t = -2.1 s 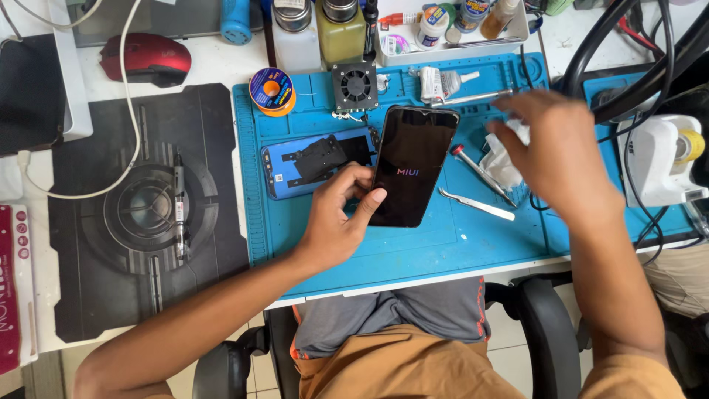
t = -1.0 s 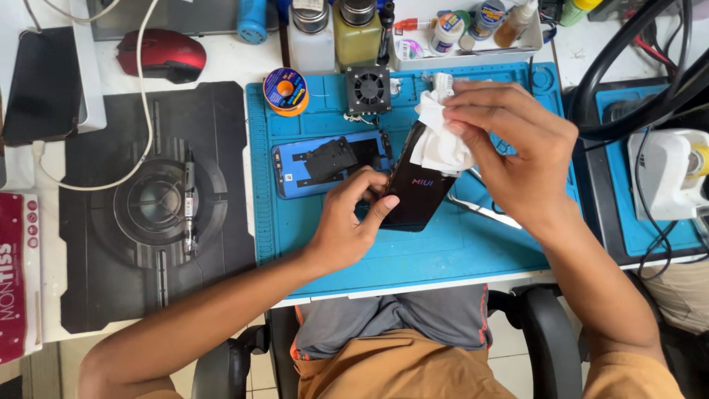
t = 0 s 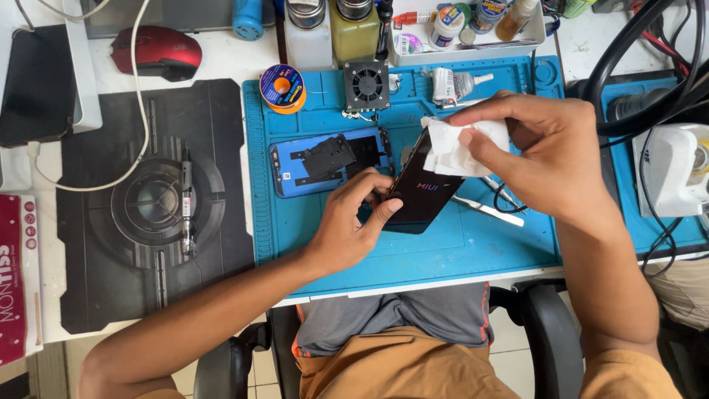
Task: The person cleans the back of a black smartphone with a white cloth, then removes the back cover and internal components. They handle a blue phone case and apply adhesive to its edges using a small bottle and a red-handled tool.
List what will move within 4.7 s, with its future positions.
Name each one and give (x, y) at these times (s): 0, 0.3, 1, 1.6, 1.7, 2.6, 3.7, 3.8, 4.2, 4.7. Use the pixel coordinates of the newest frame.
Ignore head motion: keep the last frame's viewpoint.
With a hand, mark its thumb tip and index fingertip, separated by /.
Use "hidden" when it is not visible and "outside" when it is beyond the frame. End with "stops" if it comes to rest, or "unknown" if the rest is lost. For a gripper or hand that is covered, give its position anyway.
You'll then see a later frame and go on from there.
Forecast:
white cloth: (463, 147) (468, 149) (468, 147) (492, 136) (483, 146) (480, 147) (483, 151) (486, 151) (499, 136) (487, 149)
right hand: (466, 134)/(459, 120) (471, 139)/(462, 121) (468, 134)/(459, 120) (493, 120)/(492, 92) (480, 144)/(478, 114) (470, 146)/(465, 122) (475, 150)/(469, 126) (475, 149)/(465, 126) (496, 125)/(482, 104) (477, 147)/(475, 122)

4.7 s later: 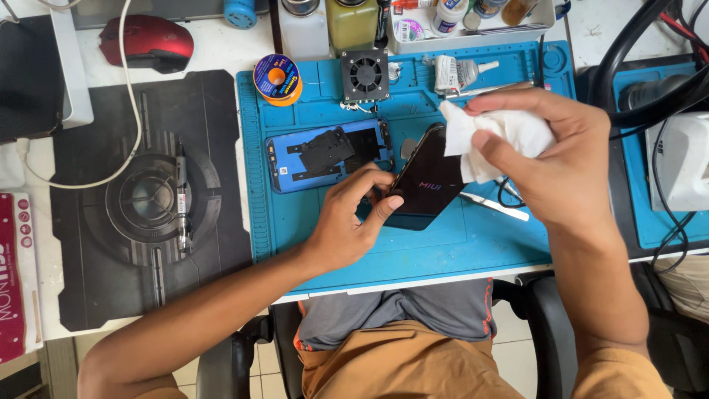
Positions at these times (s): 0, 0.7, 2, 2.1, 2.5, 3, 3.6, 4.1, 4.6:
black smartphone: (431, 178) (431, 180) (427, 173) (422, 166) (405, 164) (404, 182) (377, 179) stops
white cloth: (494, 140) (493, 142) (502, 152) stops
left hand: (402, 201)/(395, 188) (403, 203)/(394, 189) (396, 196)/(388, 189) (392, 191)/(387, 187) (379, 184)/(390, 178) (388, 194)/(406, 180) (342, 161)/(420, 179) (341, 158)/(408, 168) (341, 160)/(407, 170)
right hand: (482, 139)/(481, 111) (477, 143)/(473, 115) (493, 142)/(496, 124) (492, 137)/(498, 116) (451, 150)/(434, 84) (412, 187)/(401, 105) (430, 177)/(397, 126) (401, 184)/(387, 147) (400, 183)/(391, 156)

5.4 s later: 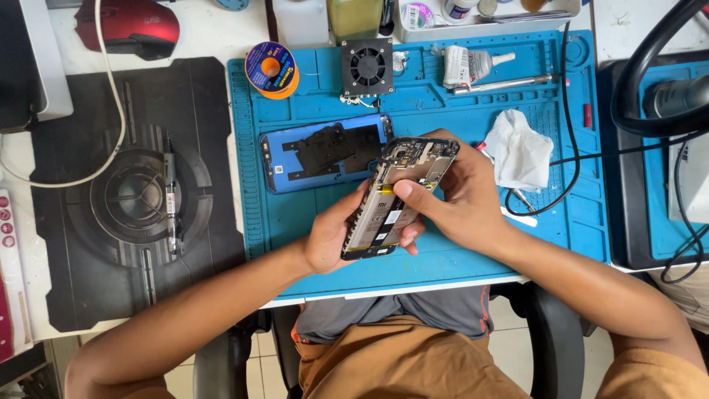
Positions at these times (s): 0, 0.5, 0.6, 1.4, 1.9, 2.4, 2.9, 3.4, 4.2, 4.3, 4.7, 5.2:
black smartphone: (393, 197) (396, 198) (398, 199) (394, 197) (393, 199) (394, 203) (381, 180) (400, 148) (398, 145) (397, 144) (398, 146) (397, 150)
left hand: (362, 180)/(422, 187) (362, 183)/(420, 193) (363, 186)/(418, 196) (360, 179)/(421, 189) (358, 185)/(421, 186) (366, 195)/(416, 204) (377, 187)/(402, 153) (368, 170)/(374, 147) (374, 179)/(376, 152) (373, 179)/(375, 154) (371, 177)/(376, 159) (371, 181)/(375, 164)
right hand: (402, 188)/(408, 166) (394, 191)/(416, 163) (391, 193)/(416, 163) (394, 190)/(411, 149) (392, 198)/(413, 154) (409, 178)/(411, 115) (438, 174)/(415, 158) (414, 176)/(409, 160) (414, 156)/(420, 167) (413, 157)/(423, 168) (416, 158)/(418, 158) (417, 162)/(420, 163)

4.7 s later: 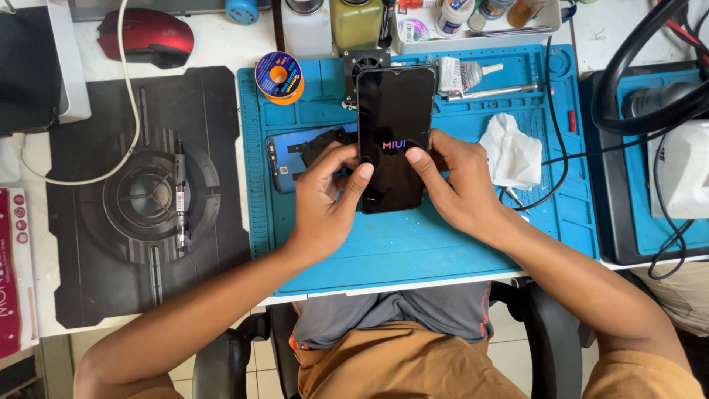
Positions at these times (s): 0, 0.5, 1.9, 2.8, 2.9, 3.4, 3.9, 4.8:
left hand: (370, 167)/(374, 153) (370, 171)/(373, 156) (368, 172)/(371, 165) (366, 171)/(367, 165) (365, 170)/(367, 162) (362, 160)/(368, 151) stops
right hand: (411, 150)/(412, 152) (411, 154)/(415, 157) outside (528, 376)/(499, 156) (462, 183)/(496, 91) (410, 156)/(430, 102) (415, 152)/(426, 114) (412, 148)/(426, 109)

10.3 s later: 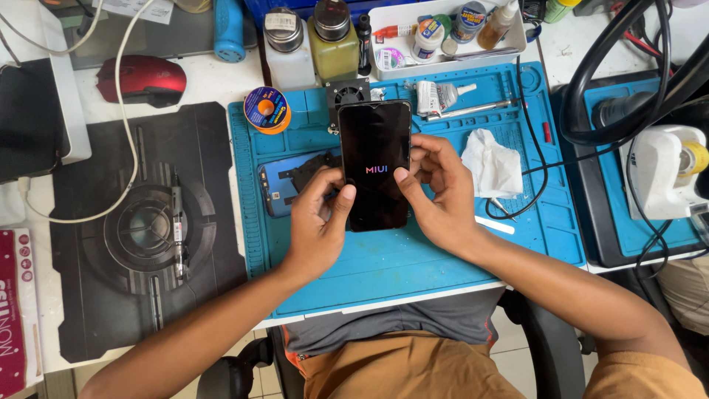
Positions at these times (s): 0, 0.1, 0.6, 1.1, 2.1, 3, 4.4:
black smartphone: (376, 166) (376, 167) (375, 167) (379, 168) (379, 169) (380, 170) (361, 181)
left hand: (353, 188)/(360, 178) (353, 188)/(360, 178) (354, 190)/(359, 180) (357, 191)/(361, 184) (358, 192)/(361, 181) (359, 193)/(362, 183) (358, 214)/(351, 159)
right hand: (400, 174)/(407, 140) (400, 174)/(407, 140) (400, 174)/(408, 142) (409, 167)/(409, 141) (422, 159)/(411, 144) (416, 164)/(409, 145) (399, 220)/(385, 186)

